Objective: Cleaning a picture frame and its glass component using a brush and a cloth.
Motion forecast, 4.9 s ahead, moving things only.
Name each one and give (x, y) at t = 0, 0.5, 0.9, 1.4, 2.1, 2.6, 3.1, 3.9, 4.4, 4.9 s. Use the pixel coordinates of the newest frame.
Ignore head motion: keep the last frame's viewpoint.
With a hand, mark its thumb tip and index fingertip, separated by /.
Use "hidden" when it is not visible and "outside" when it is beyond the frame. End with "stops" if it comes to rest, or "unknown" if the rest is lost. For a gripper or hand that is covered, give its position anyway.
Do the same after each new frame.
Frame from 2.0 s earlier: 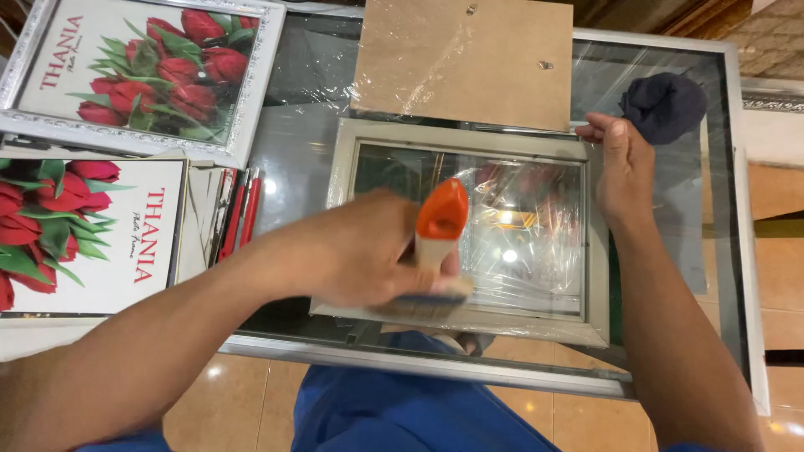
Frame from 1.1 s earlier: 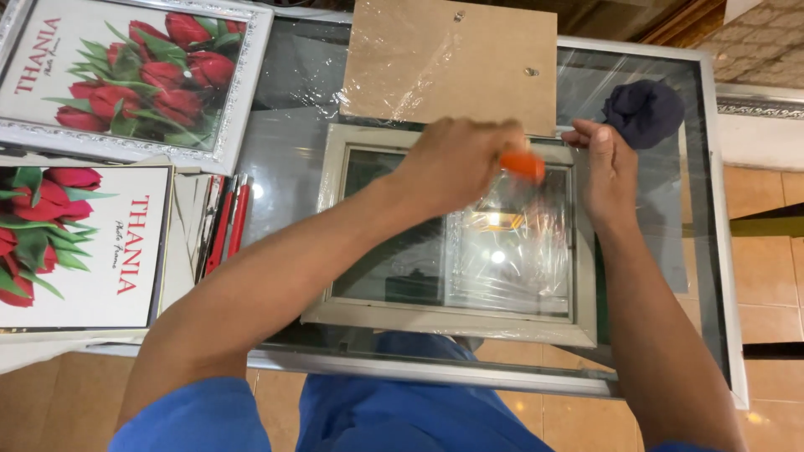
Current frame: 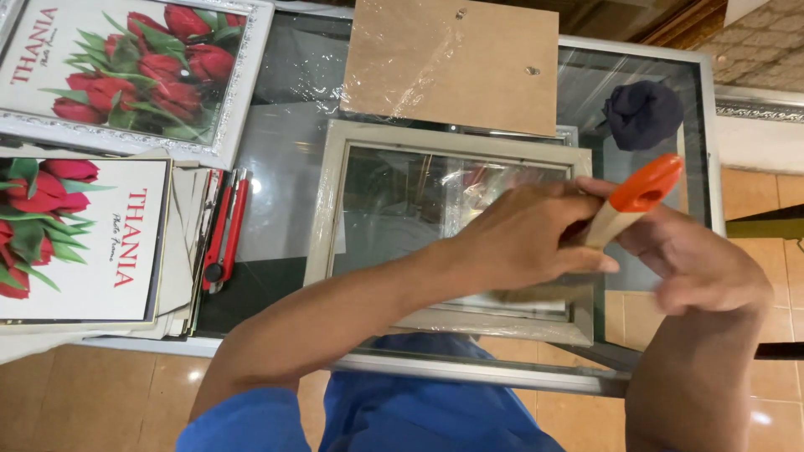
wide paintbrush with orange-tipped handle: (603, 229) (615, 204) (435, 178) (662, 181) (593, 244) (377, 281) (704, 258) (391, 179) (447, 143) (432, 329)
left hand: (609, 270)/(593, 238) (326, 115)/(326, 114) (334, 115)/(333, 120) (342, 118)/(336, 126) (343, 118)/(334, 128) (350, 116)/(322, 117) (348, 113)/(326, 130) (344, 122)/(339, 128) stops
right hand: (658, 300)/(586, 190) (623, 208)/(611, 176) (408, 176)/(406, 148) (648, 176)/(637, 160) (577, 243)/(561, 215) (357, 280)/(346, 249) (696, 267)/(710, 235) (402, 186)/(389, 167) (442, 146)/(442, 134) (441, 354)/(433, 355)

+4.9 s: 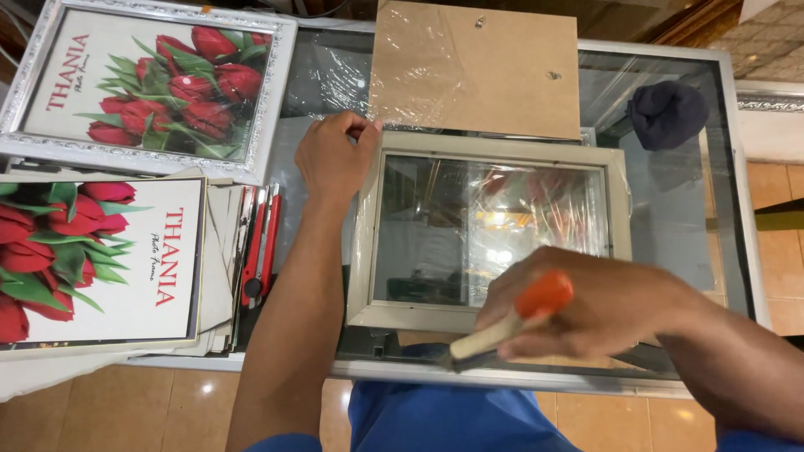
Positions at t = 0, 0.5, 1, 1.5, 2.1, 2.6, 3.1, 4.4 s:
wide paintbrush with orange-tipped handle: (496, 331) (502, 203) (539, 122) (554, 251) (586, 347) (641, 157) (709, 351) (421, 240)
right hand: (510, 356)/(498, 358) (511, 216)/(487, 187) (533, 134)/(537, 101) (565, 267)/(542, 262) (580, 373)/(564, 353) (634, 172)/(628, 145) (722, 362)/(678, 333) (406, 255)/(402, 225)

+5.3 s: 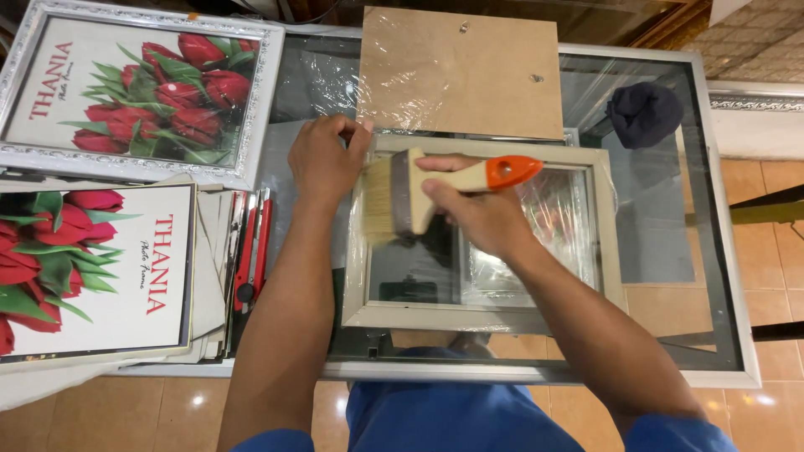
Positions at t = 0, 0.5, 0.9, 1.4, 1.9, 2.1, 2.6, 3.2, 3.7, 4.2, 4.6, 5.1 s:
wide paintbrush with orange-tipped handle: (437, 185) (590, 168) (587, 140) (705, 175) (716, 192) (726, 187) (593, 274) (580, 183) (555, 251) (519, 263) (500, 116) (468, 89)
left hand: (368, 127)/(355, 140) (372, 132)/(358, 140) (385, 142)/(359, 137) (382, 147)/(360, 137) (381, 151)/(360, 141) (398, 137)/(373, 108) (589, 310)/(577, 281) (583, 204)/(600, 180) (558, 272)/(540, 260) (519, 280)/(496, 262) (496, 135)/(491, 122) (477, 104)/(468, 89)
right hand: (429, 189)/(420, 166) (575, 169)/(569, 151) (578, 137)/(566, 123) (732, 159)/(716, 155) (725, 178)/(706, 170) (746, 181)/(740, 158) (685, 244)/(621, 184) (610, 162)/(585, 138) (576, 176)/(565, 154) (577, 168)/(573, 157) (576, 166)/(571, 158) (573, 163)/(568, 155)

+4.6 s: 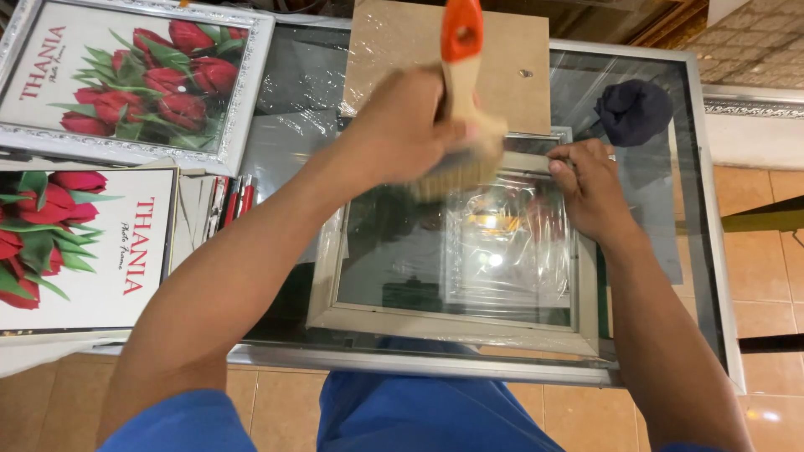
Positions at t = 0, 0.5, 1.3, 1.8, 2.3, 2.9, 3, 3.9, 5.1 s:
wide paintbrush with orange-tipped handle: (462, 113) (428, 84) (383, 262) (414, 270) (469, 232) (465, 192) (487, 236) (475, 98) (516, 167)
left hand: (459, 132)/(454, 119) (436, 99)/(429, 85) (383, 273)/(377, 256) (421, 289)/(416, 273) (465, 246)/(457, 228) (462, 210)/(479, 189) (486, 256)/(484, 239) (484, 104)/(465, 120) (520, 174)/(524, 150)

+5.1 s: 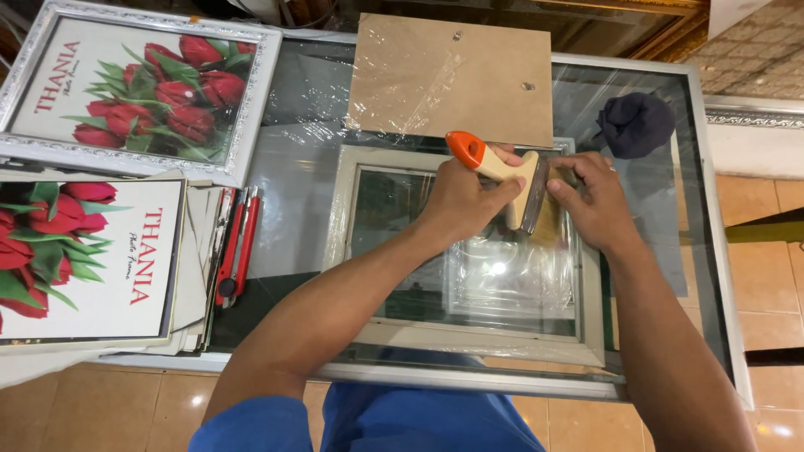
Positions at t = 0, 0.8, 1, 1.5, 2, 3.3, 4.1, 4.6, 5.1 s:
wide paintbrush with orange-tipped handle: (513, 180) (511, 183) (512, 185) (416, 186) (327, 171) (404, 245) (297, 195) (555, 287) (408, 272)
left hand: (517, 186)/(520, 163) (529, 194)/(534, 142) (527, 193)/(533, 152) (431, 194)/(430, 169) (346, 175)/(340, 152) (421, 257)/(414, 244) (297, 206)/(294, 179) (579, 306)/(570, 270) (428, 293)/(419, 272)
right hand: (549, 184)/(551, 163) (509, 248)/(529, 165) (508, 257)/(530, 169) (500, 254)/(510, 172) (514, 234)/(516, 171) (563, 183)/(542, 162) (552, 188)/(539, 165) stops

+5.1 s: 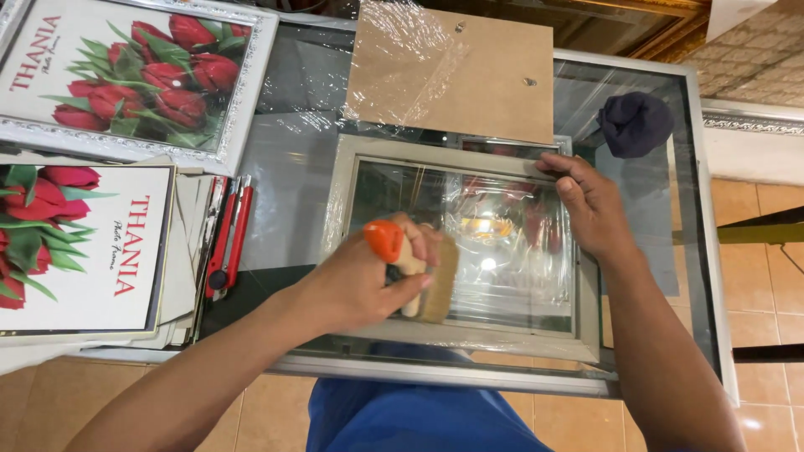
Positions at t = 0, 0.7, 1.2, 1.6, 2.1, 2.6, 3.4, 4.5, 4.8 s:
wide paintbrush with orange-tipped handle: (408, 261) (315, 239) (340, 215) (401, 215) (444, 142) (462, 66) (509, 235) (533, 213) (541, 151)
left hand: (427, 283)/(419, 262) (320, 261)/(328, 232) (337, 224)/(359, 204) (399, 240)/(422, 224) (451, 158)/(457, 139) (452, 75)/(465, 69) (509, 257)/(520, 239) (533, 234)/(545, 211) (548, 172)/(550, 155)
right hand: (560, 178)/(541, 159) (557, 178)/(545, 156) (556, 179)/(541, 158) (555, 180)/(544, 157) (559, 177)/(542, 158) (561, 178)/(544, 159) (559, 182)/(541, 166) (564, 177)/(543, 168) (595, 175)/(545, 159)

